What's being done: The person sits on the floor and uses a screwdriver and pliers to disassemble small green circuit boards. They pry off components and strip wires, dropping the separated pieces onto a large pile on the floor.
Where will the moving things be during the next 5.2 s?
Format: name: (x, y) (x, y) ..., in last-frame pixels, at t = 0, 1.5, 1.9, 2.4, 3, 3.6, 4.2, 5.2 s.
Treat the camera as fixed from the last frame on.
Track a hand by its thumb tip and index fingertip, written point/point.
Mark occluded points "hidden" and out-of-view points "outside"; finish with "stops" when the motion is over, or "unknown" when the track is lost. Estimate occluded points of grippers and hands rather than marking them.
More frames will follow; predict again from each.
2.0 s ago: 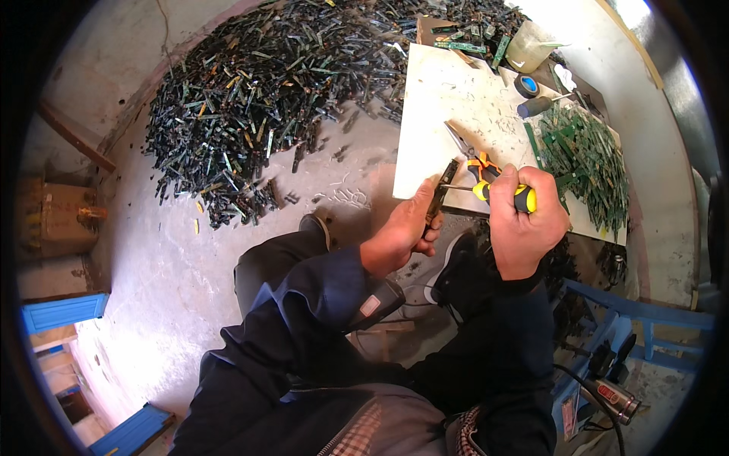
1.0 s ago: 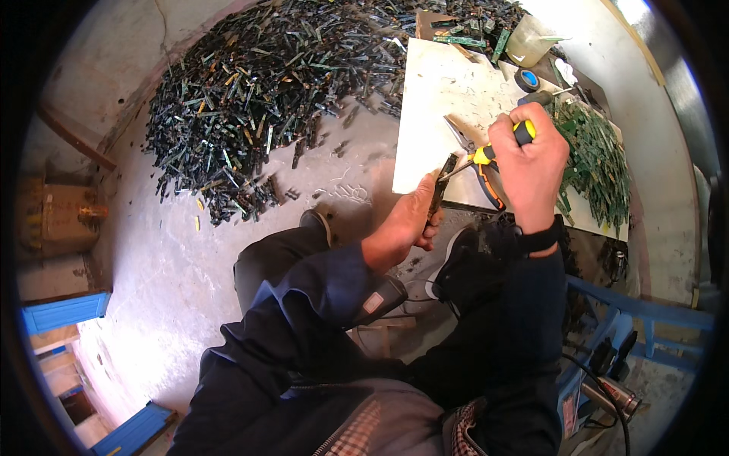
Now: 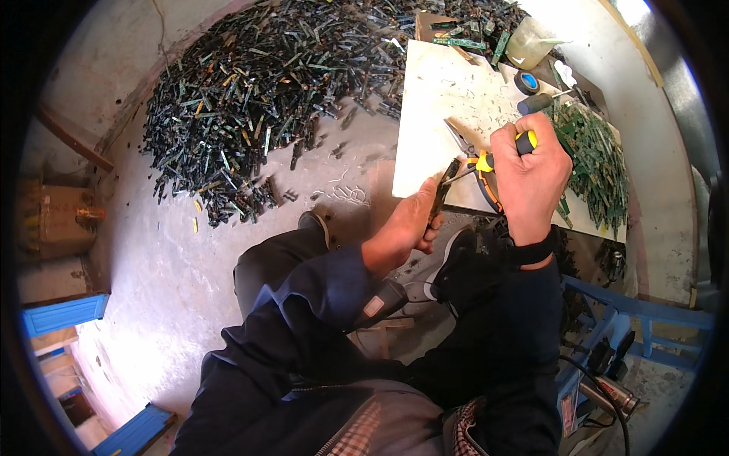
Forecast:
yellow and black screwdriver: (485, 163) (498, 188) (495, 175) (501, 184) (492, 190) (495, 176) (485, 181) (485, 184)
left hand: (432, 178)/(443, 208) (435, 179)/(448, 204) (435, 179)/(448, 206) (437, 180)/(449, 198) (435, 180)/(447, 203) (434, 180)/(446, 191) (433, 179)/(447, 197) (433, 179)/(446, 198)
right hand: (507, 129)/(518, 138) (520, 153)/(520, 169) (515, 136)/(514, 153) (525, 151)/(524, 165) (513, 155)/(514, 169) (516, 139)/(516, 155) (502, 148)/(507, 165) (498, 154)/(506, 168)

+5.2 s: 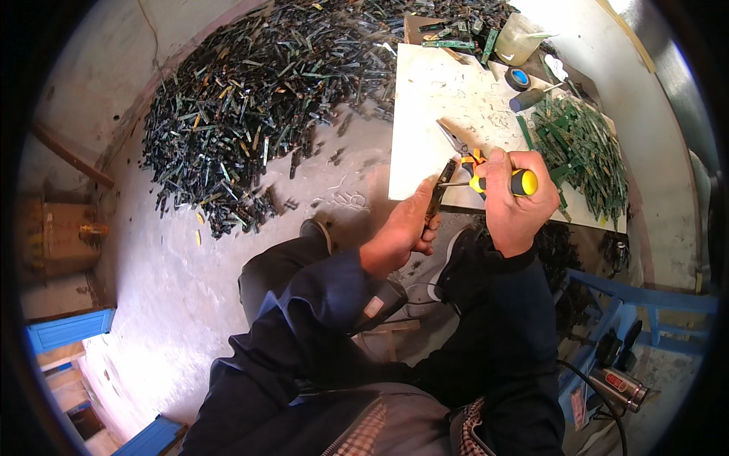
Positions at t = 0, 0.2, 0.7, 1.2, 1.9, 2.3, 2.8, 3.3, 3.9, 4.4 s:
yellow and black screwdriver: (478, 184) (471, 178) (473, 154) (517, 136) (508, 142) stops
orange and black needle-nose pliers: (473, 160) (473, 160) (473, 160) (473, 160) (473, 162) (480, 166) (468, 262) (460, 257) (457, 247) (464, 245)
left hand: (429, 181)/(444, 199) (430, 180)/(445, 199) (429, 182)/(442, 188) (429, 179)/(441, 207) (428, 182)/(443, 200) (427, 181)/(441, 197) (425, 181)/(427, 222) (427, 182)/(429, 220) (422, 185)/(434, 219) (424, 181)/(429, 228)
right hand: (490, 152)/(499, 166) (476, 144)/(492, 159) (476, 117)/(485, 128) (523, 134)/(529, 132) (481, 181)/(498, 155) (486, 182)/(484, 178) (470, 293)/(454, 271) (463, 283)/(441, 272) (465, 267)/(427, 259) (472, 264)/(436, 261)

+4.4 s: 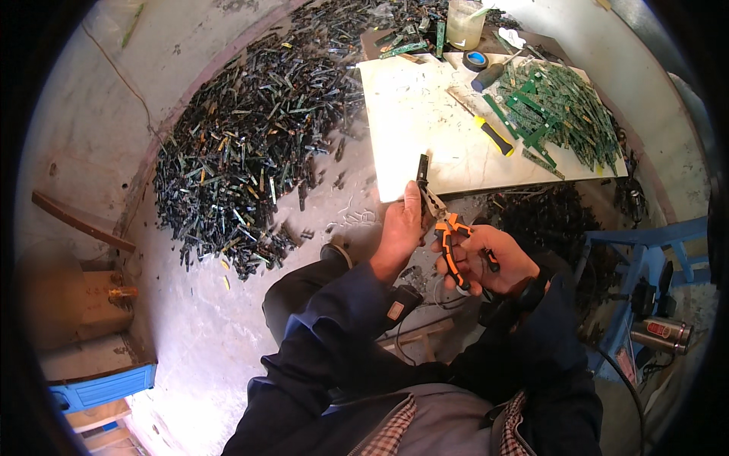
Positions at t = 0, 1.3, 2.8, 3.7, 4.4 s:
left hand: (411, 180)/(427, 223) (408, 182)/(426, 217) (406, 180)/(412, 218) (414, 183)/(419, 222) (411, 184)/(433, 204)
right hand: (469, 243)/(437, 249) (470, 239)/(431, 245) (465, 258)/(440, 246) (471, 265)/(438, 253) (458, 260)/(430, 248)

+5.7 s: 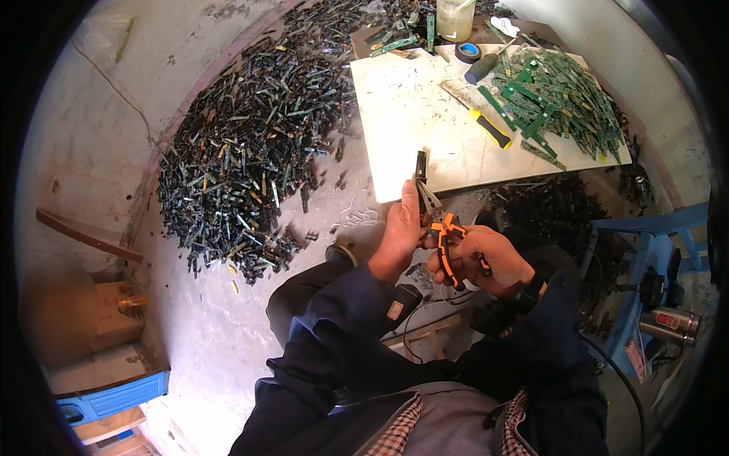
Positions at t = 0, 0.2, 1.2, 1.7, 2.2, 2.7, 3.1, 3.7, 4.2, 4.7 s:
yellow and black screwdriver: (475, 115) (475, 115) (475, 115) (475, 115) (475, 115) (477, 115) (492, 128) (478, 178) (466, 178) (471, 181)
orange and black needle-nose pliers: (444, 227) (444, 226) (459, 224) (487, 159) (466, 141) (461, 144) stops
left hand: (408, 183)/(437, 206) (406, 182)/(435, 209) (407, 178)/(421, 222) (408, 182)/(422, 220) (407, 180)/(417, 223) (401, 176)/(414, 218) (401, 176)/(413, 219) (405, 175)/(416, 216) stops
right hand: (461, 250)/(433, 243) (462, 252)/(434, 244) (472, 252)/(456, 246) (484, 184)/(500, 179) (470, 155)/(488, 134) (505, 140)/(514, 132) (541, 128)/(534, 120) (525, 159)/(515, 160) (493, 170)/(497, 166) (492, 171)/(505, 176)

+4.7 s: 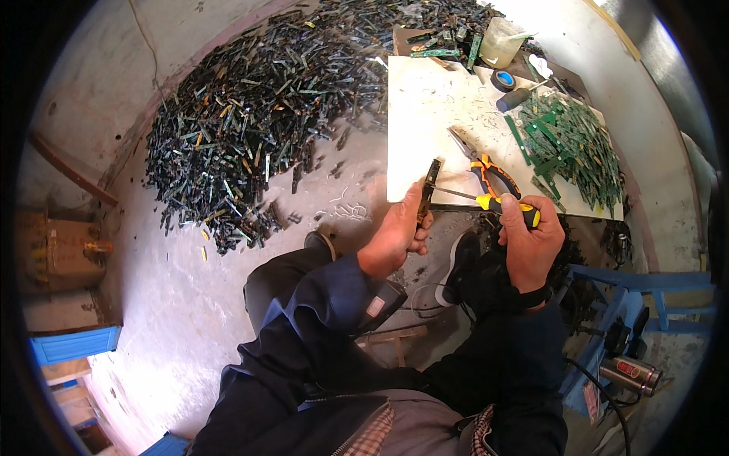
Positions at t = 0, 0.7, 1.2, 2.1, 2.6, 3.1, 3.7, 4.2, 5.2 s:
yellow and black screwdriver: (485, 202) (484, 188) (482, 204) (477, 172) (480, 193) (474, 187) (496, 166) (521, 154) (477, 207)
right hand: (507, 198)/(517, 205) (508, 176)/(508, 184) (505, 201)/(510, 207) (496, 154)/(501, 157) (506, 179)/(511, 185) (495, 174)/(503, 179) (523, 153)/(526, 154) (545, 154)/(545, 158) (495, 204)/(505, 210)

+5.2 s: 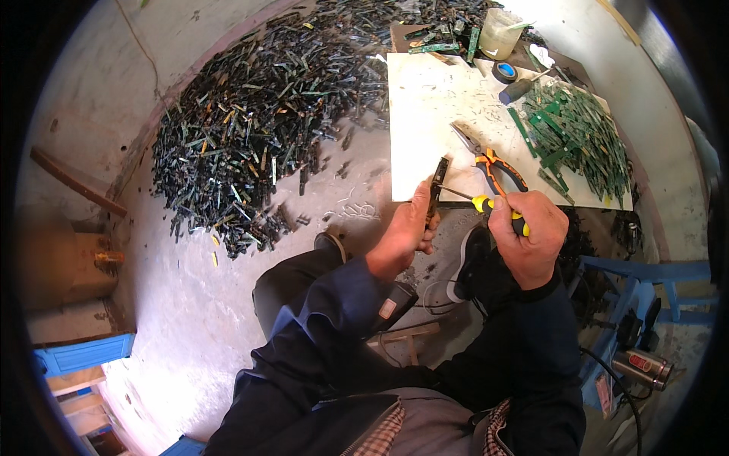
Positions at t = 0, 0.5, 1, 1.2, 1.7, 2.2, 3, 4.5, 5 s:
yellow and black screwdriver: (482, 204) (480, 202) (477, 174) (475, 164) (476, 150) (478, 196) (537, 137) (521, 148) (521, 148)
orange and black needle-nose pliers: (487, 158) (487, 158) (487, 158) (487, 158) (487, 158) (487, 158) (487, 158) (433, 343) (405, 361)
narrow black circuit board strip: (435, 187) (437, 187) (434, 185) (435, 185) (435, 185) (433, 186) (433, 188) (385, 238) (386, 259)
left hand: (424, 179)/(428, 223) (425, 181)/(433, 219) (422, 179)/(430, 224) (423, 180)/(430, 225) (425, 179)/(430, 224) (424, 181)/(425, 223) (424, 176)/(422, 222) (371, 234)/(382, 271) (371, 261)/(388, 286)
right hand: (500, 200)/(510, 206) (497, 197)/(508, 202) (487, 156)/(499, 160) (485, 142)/(494, 143) (481, 122)/(489, 124) (486, 196)/(492, 195) (542, 143)/(545, 136) (457, 341)/(431, 316) (427, 350)/(403, 334)

